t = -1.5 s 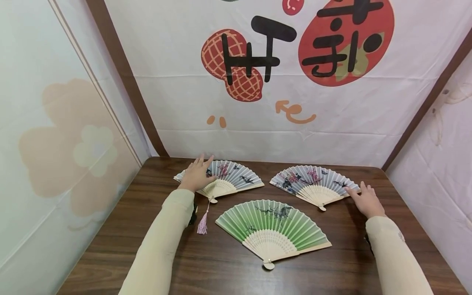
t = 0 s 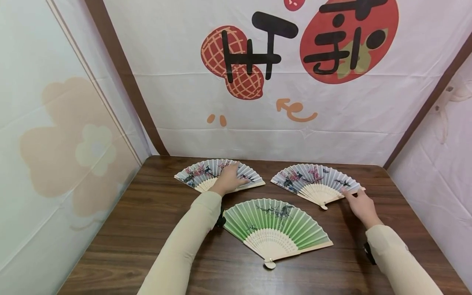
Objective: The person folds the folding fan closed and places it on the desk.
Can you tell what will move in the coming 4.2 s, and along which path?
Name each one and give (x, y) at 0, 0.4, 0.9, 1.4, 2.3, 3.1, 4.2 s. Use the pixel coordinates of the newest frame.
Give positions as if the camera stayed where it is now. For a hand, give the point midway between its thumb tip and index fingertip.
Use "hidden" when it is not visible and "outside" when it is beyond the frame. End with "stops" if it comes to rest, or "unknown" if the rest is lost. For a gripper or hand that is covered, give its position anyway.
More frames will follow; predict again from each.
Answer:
left hand: (235, 171) (243, 173) (251, 175) (256, 177) (262, 178) stops
right hand: (342, 188) (338, 190) (336, 191) (335, 195) (332, 194) (325, 196) (323, 199)

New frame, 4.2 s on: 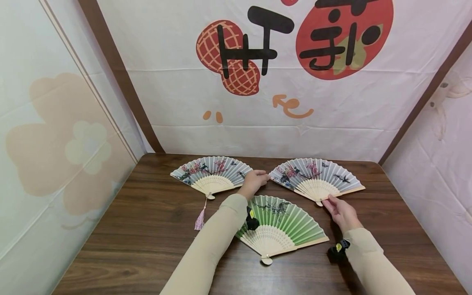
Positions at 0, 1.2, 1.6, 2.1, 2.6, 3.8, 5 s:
grey floral folding fan: (315, 178) (312, 170) (309, 169) (305, 170) (302, 171) (301, 173) (297, 175)
left hand: (258, 173) (253, 166) (255, 166) (252, 163) (251, 162) stops
right hand: (319, 195) (315, 192) (311, 192) (306, 193) (303, 193) (299, 195) (295, 197)

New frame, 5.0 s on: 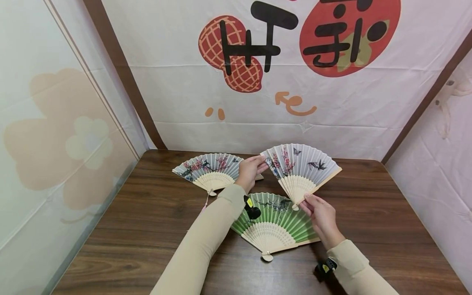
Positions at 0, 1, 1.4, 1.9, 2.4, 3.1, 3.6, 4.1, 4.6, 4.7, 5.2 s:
grey floral folding fan: (299, 173) (296, 175) (295, 175) (295, 176) (294, 179) (291, 180) stops
right hand: (296, 195) (293, 196) (292, 197) (291, 198) (289, 199) (287, 201) stops

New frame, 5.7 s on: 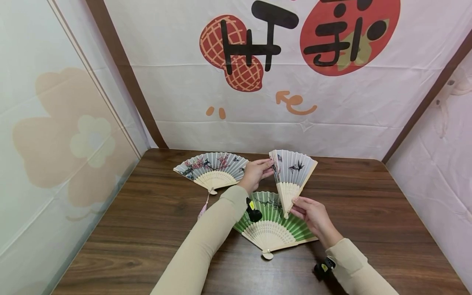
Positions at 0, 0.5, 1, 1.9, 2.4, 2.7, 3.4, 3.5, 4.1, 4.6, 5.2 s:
grey floral folding fan: (291, 179) (290, 180) (289, 181) (288, 182) (287, 183) (287, 184) (285, 185) (285, 185) (284, 186) stops
right hand: (284, 199) (283, 200) (282, 200) (279, 201) (278, 202) (277, 202) (275, 202) stops

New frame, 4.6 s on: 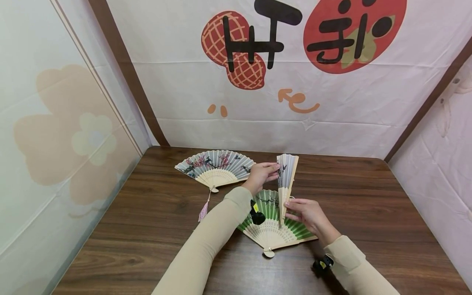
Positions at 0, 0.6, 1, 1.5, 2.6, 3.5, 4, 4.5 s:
grey floral folding fan: (285, 185) (284, 186) (283, 187) (282, 188) (280, 184) (298, 170) (307, 170) (306, 173)
left hand: (270, 165) (270, 165) (270, 166) (270, 166) (266, 162) (285, 179) (292, 185) (294, 189)
right hand: (276, 202) (274, 202) (274, 202) (275, 202) (273, 204) (289, 189) (297, 186) (298, 188)

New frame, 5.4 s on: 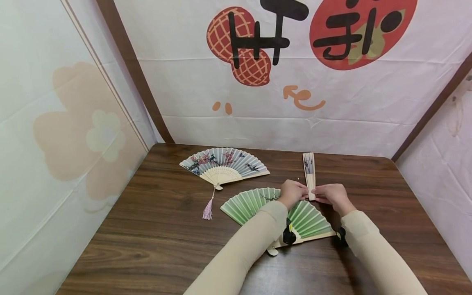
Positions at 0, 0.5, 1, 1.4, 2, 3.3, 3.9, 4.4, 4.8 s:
left hand: (299, 190) (300, 189) (288, 182) (263, 176) (247, 179) (216, 192) (213, 196) stops
right hand: (302, 190) (303, 191) (308, 193) (295, 196) (285, 207) (282, 239) (279, 248) (281, 241) (280, 240)

